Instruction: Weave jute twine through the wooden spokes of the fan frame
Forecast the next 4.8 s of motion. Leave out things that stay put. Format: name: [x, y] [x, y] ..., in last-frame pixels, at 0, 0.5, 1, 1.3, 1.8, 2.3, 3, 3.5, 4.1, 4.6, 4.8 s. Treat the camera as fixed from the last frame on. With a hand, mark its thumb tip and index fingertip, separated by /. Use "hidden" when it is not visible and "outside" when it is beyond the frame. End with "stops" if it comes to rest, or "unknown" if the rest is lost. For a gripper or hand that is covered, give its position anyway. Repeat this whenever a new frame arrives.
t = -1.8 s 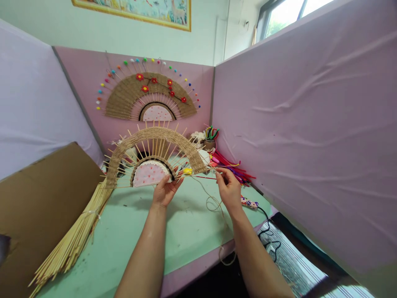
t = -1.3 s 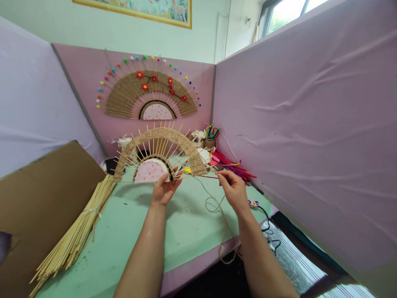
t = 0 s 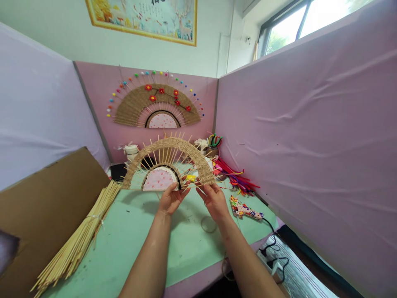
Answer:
partly woven fan frame with wooden spokes: [165, 160] [164, 160] [165, 163] [159, 165] [163, 166] [164, 165] [166, 164] [166, 165] [165, 166] stops
strand of jute twine: [208, 222] [200, 243] [197, 240] [201, 240] [207, 240] [218, 241] [234, 234] [211, 211] stops
floral patterned glue gun: [243, 210] [243, 210] [243, 210] [243, 210] [243, 210] [243, 210] [243, 210] [243, 210] [239, 206] [239, 201] [223, 208]
left hand: [178, 183]/[182, 174] [198, 191]/[198, 181] [197, 188]/[199, 179] [190, 185]/[195, 176] [186, 185]/[182, 170] [186, 185]/[190, 176] [189, 187]/[196, 183] [186, 186]/[190, 177] [185, 186]/[190, 181] [184, 185]/[188, 173] [183, 184]/[188, 177]
right hand: [205, 184]/[204, 179] [197, 187]/[196, 186] [196, 192]/[195, 192] [198, 201]/[196, 202] [206, 213]/[199, 211] [211, 219]/[205, 218] [221, 208]/[218, 214] [241, 205]/[246, 214] [244, 213]/[240, 201] [239, 206]/[231, 198] [222, 216]/[216, 211]

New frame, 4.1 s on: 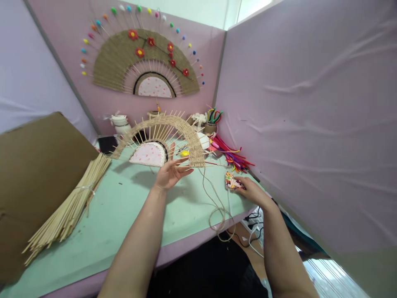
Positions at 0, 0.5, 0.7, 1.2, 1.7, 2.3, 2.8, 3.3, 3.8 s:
floral patterned glue gun: [233, 182] [242, 177] [220, 184] [209, 186] [214, 185] [215, 184] stops
left hand: [178, 161]/[184, 156] [177, 160]/[182, 148] [175, 159]/[182, 151] [176, 159]/[182, 156] [179, 160]/[178, 145] [180, 161]/[182, 146] [180, 160]/[187, 156] stops
right hand: [235, 188]/[233, 177] [234, 182]/[226, 174] [215, 190]/[209, 186] [207, 190]/[209, 175] [211, 187]/[211, 187] [213, 186]/[212, 186] [213, 185]/[212, 186] stops

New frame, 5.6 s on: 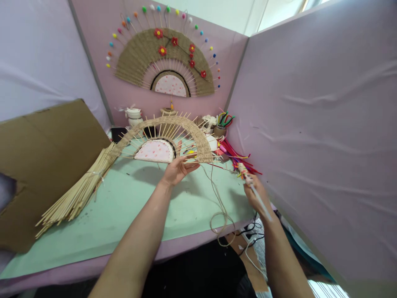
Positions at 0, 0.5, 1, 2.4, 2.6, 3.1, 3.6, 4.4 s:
partly woven fan frame with wooden spokes: [161, 136] [163, 135] [161, 134] [169, 136] [169, 137] [175, 138] [178, 139] [176, 141]
strand of jute twine: [219, 203] [219, 203] [223, 199] [217, 199] [221, 203] [225, 195] [230, 198] [213, 175]
floral patterned glue gun: [246, 175] [237, 182] [252, 191] stops
left hand: [187, 157]/[193, 153] [189, 158]/[191, 145] [191, 158]/[190, 144] [191, 160]/[198, 154] [190, 160]/[198, 155] [192, 163]/[199, 157] [193, 164]/[201, 156] [191, 161]/[198, 158]
right hand: [244, 183]/[242, 176] [233, 176]/[233, 166] [222, 172]/[218, 172] [214, 170]/[210, 177] [217, 174]/[212, 177] [231, 166]/[229, 168] [231, 165]/[229, 167] [214, 172]/[210, 174]

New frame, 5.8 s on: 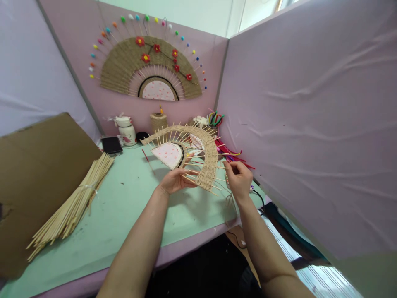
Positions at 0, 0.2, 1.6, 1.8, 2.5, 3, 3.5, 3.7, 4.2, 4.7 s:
partly woven fan frame with wooden spokes: [182, 149] [182, 149] [190, 168] [190, 170] [186, 175] [185, 176] [186, 177] [187, 178] [187, 184] [187, 185]
strand of jute twine: [228, 194] [232, 197] hidden hidden [233, 200] [234, 199] [225, 182] [225, 182] [233, 193] [238, 198]
left hand: [188, 172]/[195, 159] [187, 172]/[196, 159] [190, 188]/[201, 182] [171, 182]/[176, 175] [166, 176]/[172, 170] [165, 177]/[171, 170] [166, 178]/[172, 171] stops

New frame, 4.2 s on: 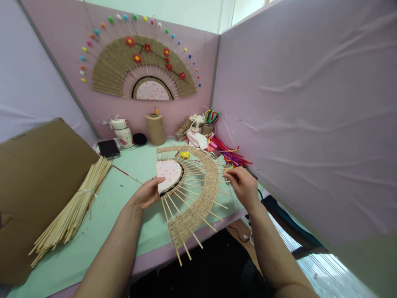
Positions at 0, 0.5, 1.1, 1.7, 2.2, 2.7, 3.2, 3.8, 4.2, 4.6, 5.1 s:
partly woven fan frame with wooden spokes: [185, 182] [185, 184] [184, 182] [185, 183] [186, 189] [182, 188] [182, 187] [184, 188] [185, 187] [185, 189] [183, 194]
strand of jute twine: [231, 189] [236, 193] [230, 197] [225, 183] [230, 190] [224, 179] [231, 190] [230, 191] [227, 178] [230, 178] [233, 192]
right hand: [226, 174]/[226, 176] [230, 171]/[231, 174] [228, 170]/[230, 175] [222, 174]/[222, 177] [230, 172]/[230, 173] [224, 176]/[216, 176] [227, 173]/[227, 177] [229, 173]/[230, 175] [225, 173]/[226, 177] [228, 172]/[228, 174] [234, 170]/[234, 172]

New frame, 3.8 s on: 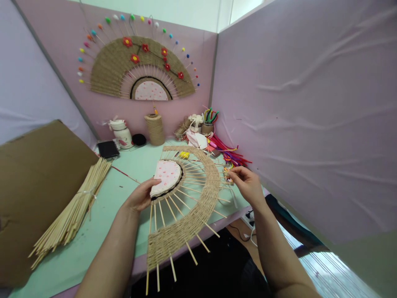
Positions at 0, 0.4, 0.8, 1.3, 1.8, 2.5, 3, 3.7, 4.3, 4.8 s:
partly woven fan frame with wooden spokes: [184, 189] [184, 187] [184, 189] [182, 194] [183, 195] [179, 178] [156, 187] [162, 187] [160, 183] [151, 169]
strand of jute twine: [230, 190] [226, 178] [229, 178] [232, 191] [229, 179] [202, 144] [204, 167] [205, 174] [209, 171] [210, 171]
left hand: [162, 183]/[169, 174] [161, 183]/[168, 172] [161, 184]/[168, 173] [161, 186]/[170, 176] [161, 185]/[170, 176] [164, 173]/[168, 170] unknown
right hand: [228, 173]/[229, 175] [224, 173]/[225, 177] [226, 171]/[227, 174] [233, 170]/[233, 172] [226, 171]/[226, 173] [197, 140]/[196, 146] [176, 134]/[176, 139] [172, 142]/[170, 145] [172, 137]/[170, 141] [165, 137]/[164, 142]

